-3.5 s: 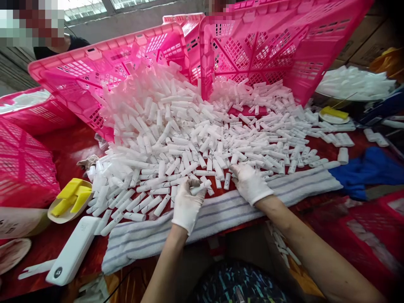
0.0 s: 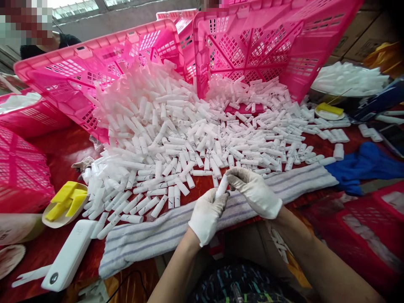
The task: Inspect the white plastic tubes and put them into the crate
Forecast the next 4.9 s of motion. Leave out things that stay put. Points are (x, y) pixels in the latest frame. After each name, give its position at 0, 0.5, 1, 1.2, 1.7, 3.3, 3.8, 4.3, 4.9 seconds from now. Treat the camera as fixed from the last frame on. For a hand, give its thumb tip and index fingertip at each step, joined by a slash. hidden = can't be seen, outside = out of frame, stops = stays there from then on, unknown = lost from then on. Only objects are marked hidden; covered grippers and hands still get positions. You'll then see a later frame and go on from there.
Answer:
white plastic tube: hidden hidden hidden hidden (217, 184) (236, 193) (234, 191) hidden hidden
short white plastic tube: hidden hidden (245, 173) (245, 173) (246, 172) (241, 184) (240, 185) hidden hidden
white plastic tube: hidden hidden hidden hidden (186, 194) (186, 194) (186, 194) (189, 190) (219, 186)
left hand: (230, 193)/(229, 199) (229, 192)/(231, 193) (193, 183)/(198, 182) (200, 181)/(203, 179) (218, 186)/(214, 180) (231, 189)/(237, 207) (236, 194)/(241, 205) (190, 193)/(196, 187) (222, 186)/(215, 183)

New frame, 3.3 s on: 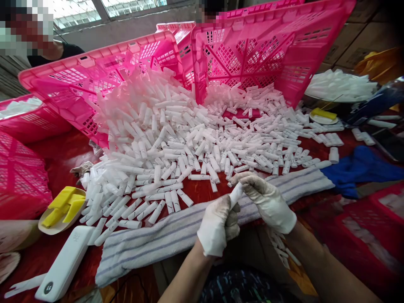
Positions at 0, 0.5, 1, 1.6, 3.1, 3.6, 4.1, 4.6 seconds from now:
white plastic tube: (185, 198) (185, 198) (188, 194) (217, 190) hidden hidden hidden hidden
white plastic tube: hidden hidden hidden hidden (185, 174) (200, 178) (218, 190) (220, 185)
left hand: (229, 193)/(236, 211) (234, 197)/(239, 208) (189, 197)/(195, 190) (221, 190)/(214, 187) (196, 189)/(198, 177) (203, 179)/(201, 173) unknown

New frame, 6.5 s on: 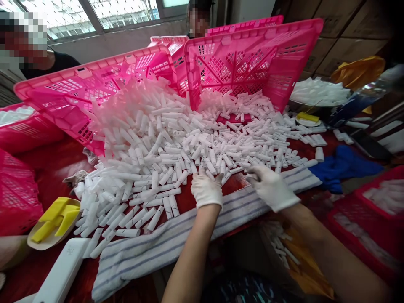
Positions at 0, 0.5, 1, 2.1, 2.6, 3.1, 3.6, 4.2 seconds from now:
white plastic tube: hidden (211, 184) (212, 189) (219, 189) (214, 192) hidden hidden hidden
white plastic tube: hidden hidden hidden (172, 207) (172, 207) (179, 200) (201, 191) (214, 190)
left hand: (217, 175)/(203, 170) (210, 184)/(209, 180) (215, 187)/(212, 192) (223, 194)/(217, 192) (222, 192)/(216, 188) (183, 204)/(175, 196) (210, 189)/(199, 182) (216, 196)/(212, 188)
right hand: (250, 179)/(248, 175) (236, 167)/(237, 161) (223, 178)/(228, 176) (228, 173)/(233, 171) (220, 179)/(219, 180) (239, 184)/(233, 184) (226, 181)/(230, 171) (223, 173)/(226, 175)

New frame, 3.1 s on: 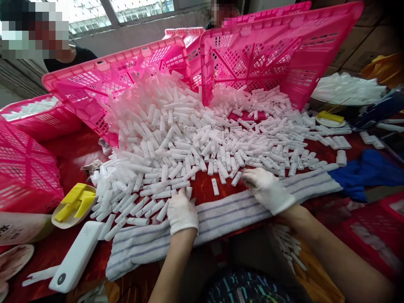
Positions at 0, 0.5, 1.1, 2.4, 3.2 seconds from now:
white plastic tube: (188, 194) (213, 185) (227, 185) hidden hidden
left hand: (191, 197)/(183, 190) (220, 185)/(209, 177) (226, 192)/(221, 185) (215, 182)/(203, 177) unknown
right hand: (249, 182)/(243, 182) (238, 178)/(242, 168) (236, 169)/(237, 172) (284, 204)/(282, 197) (258, 171)/(254, 173)

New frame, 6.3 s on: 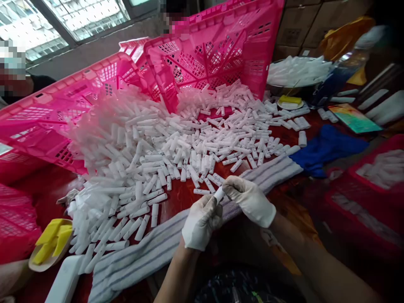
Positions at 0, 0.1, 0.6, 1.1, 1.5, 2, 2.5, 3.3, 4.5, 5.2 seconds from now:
white plastic tube: hidden hidden (154, 210) (161, 199) (190, 194) (200, 197) (198, 197) hidden hidden hidden
white plastic tube: hidden hidden hidden hidden hidden (162, 203) (162, 203) (165, 200) (184, 204) (187, 200)
left hand: (218, 197)/(221, 200) (218, 197)/(222, 201) (160, 207)/(149, 204) (177, 192)/(176, 190) (186, 195)/(182, 193) (201, 201)/(196, 209) (200, 203)/(194, 208) (172, 202)/(172, 195) (193, 201)/(193, 198) (197, 200)/(199, 203)
right hand: (222, 186)/(222, 191) (221, 189)/(220, 192) (245, 189)/(246, 181) (226, 175)/(222, 164) (207, 187)/(213, 180) (198, 180)/(199, 177) (199, 189)/(203, 187) unknown

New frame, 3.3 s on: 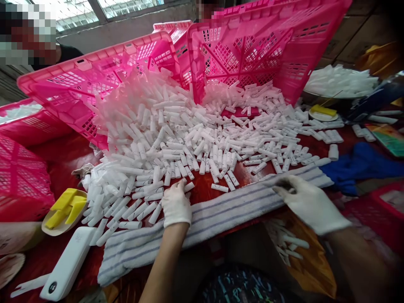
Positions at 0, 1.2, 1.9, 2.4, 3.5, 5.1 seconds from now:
white plastic tube: (187, 188) (218, 193) (226, 189) (225, 189) hidden hidden
white plastic tube: hidden (183, 199) (183, 199) (183, 199) (180, 187) (234, 203)
left hand: (191, 191)/(192, 184) (220, 193)/(217, 190) (227, 192)/(225, 197) (225, 196)/(220, 191) (186, 190)/(181, 182) (227, 199)/(242, 213)

